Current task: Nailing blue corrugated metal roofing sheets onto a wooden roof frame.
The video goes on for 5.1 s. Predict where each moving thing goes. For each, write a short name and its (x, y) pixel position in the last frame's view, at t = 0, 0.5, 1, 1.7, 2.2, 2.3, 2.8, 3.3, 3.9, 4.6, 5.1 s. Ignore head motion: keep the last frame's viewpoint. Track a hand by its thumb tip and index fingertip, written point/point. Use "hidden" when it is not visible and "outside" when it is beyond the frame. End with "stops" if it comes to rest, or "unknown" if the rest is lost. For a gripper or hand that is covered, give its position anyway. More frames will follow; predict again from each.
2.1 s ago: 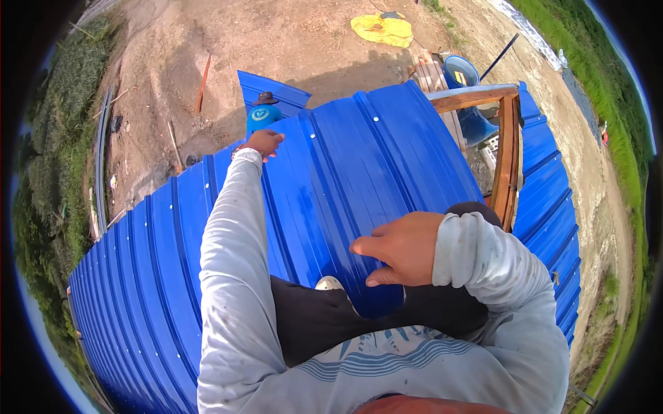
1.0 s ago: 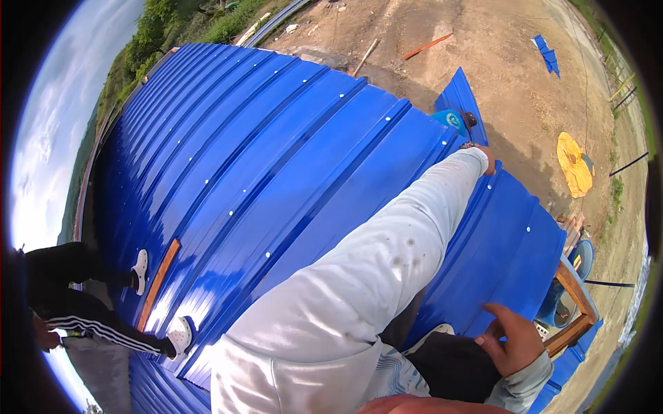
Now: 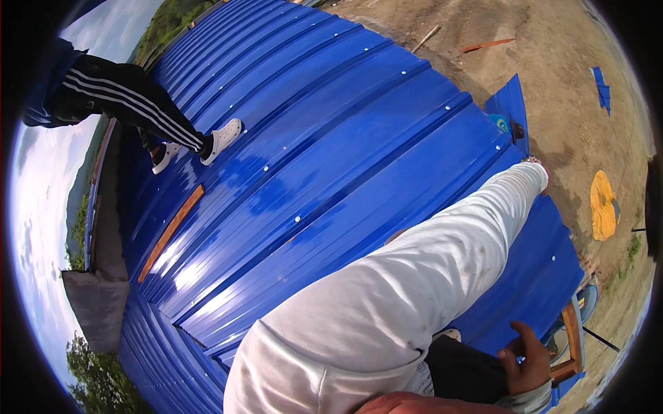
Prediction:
right hand: (503, 354)/(516, 326) (504, 355)/(514, 326) (500, 357)/(516, 330) (497, 358)/(516, 328) (495, 359)/(515, 331) (494, 358)/(515, 331) (486, 354)/(506, 327) (495, 359)/(515, 332) (494, 358)/(514, 330) (500, 357)/(515, 329) (500, 357)/(515, 329)

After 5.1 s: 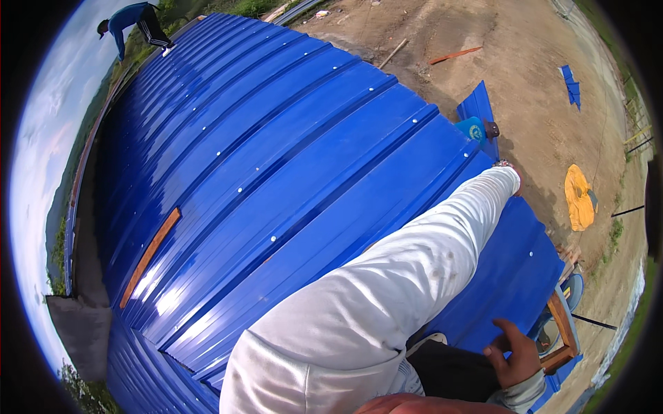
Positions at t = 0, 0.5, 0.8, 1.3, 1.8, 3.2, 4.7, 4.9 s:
left hand: (513, 192)/(508, 187) (510, 192)/(499, 183) (504, 193)/(493, 186) (500, 178)/(494, 174) (501, 171)/(495, 168) (491, 176)/(484, 171) (503, 182)/(495, 175) (503, 182)/(496, 176)
right hand: (487, 352)/(498, 324) (477, 346)/(492, 321) (469, 345)/(485, 321) (418, 332)/(433, 314) (365, 355)/(380, 327) (413, 352)/(411, 334) (419, 358)/(417, 342) (419, 359)/(417, 341)

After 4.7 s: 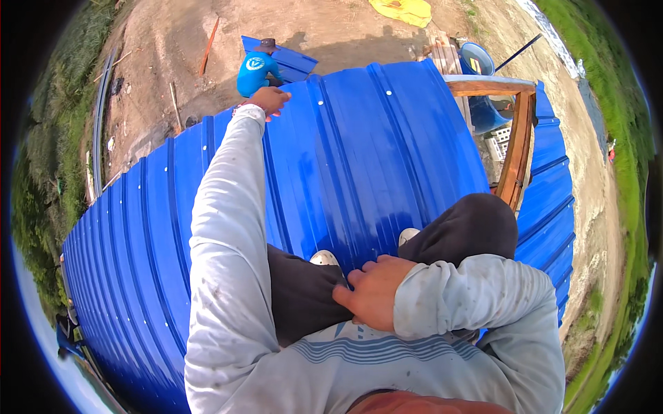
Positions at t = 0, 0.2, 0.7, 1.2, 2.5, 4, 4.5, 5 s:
left hand: (291, 95)/(285, 98) (292, 94)/(286, 97) (296, 96)/(288, 100) (297, 95)/(289, 97) (331, 103)/(322, 84) (188, 70)/(158, 69) (169, 116)/(141, 120) (166, 124)/(152, 127)
right hand: (367, 307)/(354, 296) (368, 307)/(354, 295) (369, 314)/(356, 294) (369, 319)/(356, 295) (374, 313)/(359, 285) (389, 306)/(366, 276) (391, 306)/(370, 274) (388, 310)/(365, 278)

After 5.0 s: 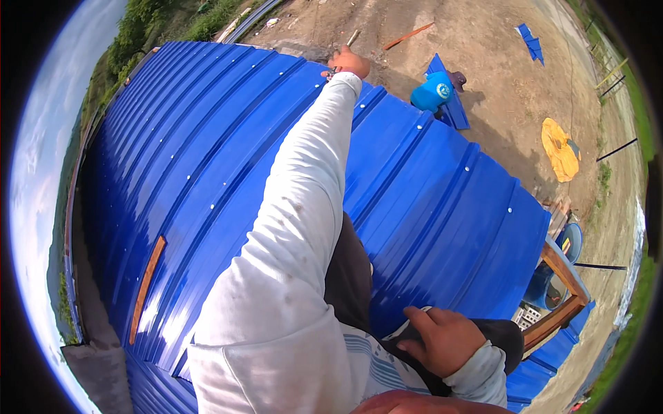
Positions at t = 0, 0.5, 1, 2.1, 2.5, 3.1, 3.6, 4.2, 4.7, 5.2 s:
left hand: (365, 62)/(351, 51) (445, 130)/(436, 123) (428, 134)/(419, 130) (431, 138)/(422, 134) stops
right hand: (403, 347)/(412, 313) (399, 346)/(409, 314) (384, 340)/(397, 316) (380, 337)/(391, 313) (382, 334)/(394, 310) (381, 334)/(393, 311) stops

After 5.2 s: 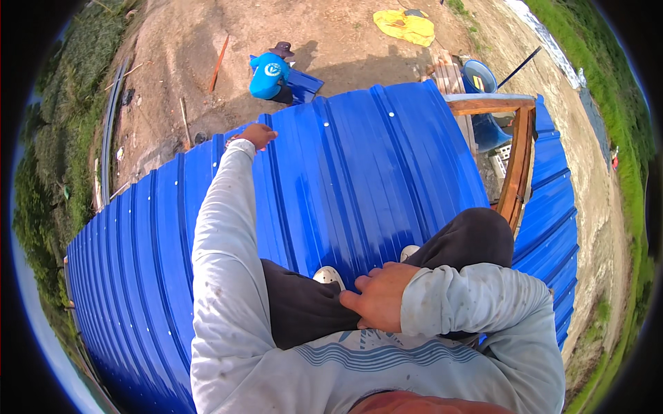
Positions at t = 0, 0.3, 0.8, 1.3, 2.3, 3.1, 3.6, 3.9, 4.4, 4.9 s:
left hand: (278, 133)/(271, 135) (283, 134)/(275, 136) (292, 129)/(280, 128) (293, 127)/(280, 128) (284, 132)/(277, 132) stops
right hand: (365, 327)/(359, 300) (375, 324)/(361, 295) (381, 316)/(369, 289) (382, 314)/(366, 284) (373, 324)/(365, 301) (368, 328)/(360, 300) stops

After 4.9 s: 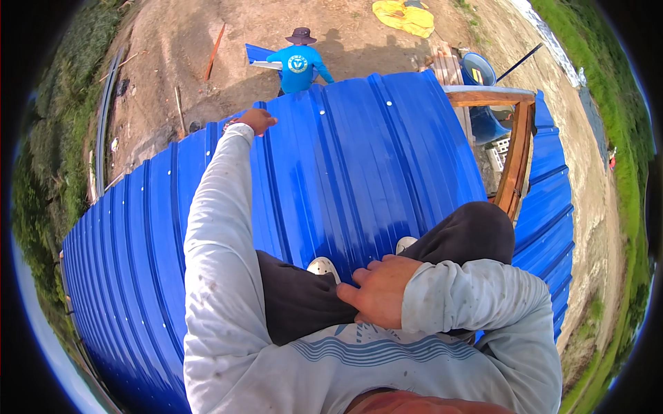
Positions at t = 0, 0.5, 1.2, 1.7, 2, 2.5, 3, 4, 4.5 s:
left hand: (277, 120)/(270, 121) (278, 121)/(271, 121) (278, 122)/(271, 125) (278, 127)/(272, 128) (286, 125)/(274, 128) (292, 117)/(282, 122) (259, 129)/(257, 127) (258, 130)/(255, 131) (249, 131)/(248, 132)
right hand: (364, 321)/(355, 292) (367, 317)/(357, 294) (364, 322)/(356, 292) (367, 320)/(359, 291) (378, 317)/(365, 287) (382, 313)/(367, 283) (352, 331)/(347, 308) (325, 313)/(330, 297) (324, 333)/(323, 315)

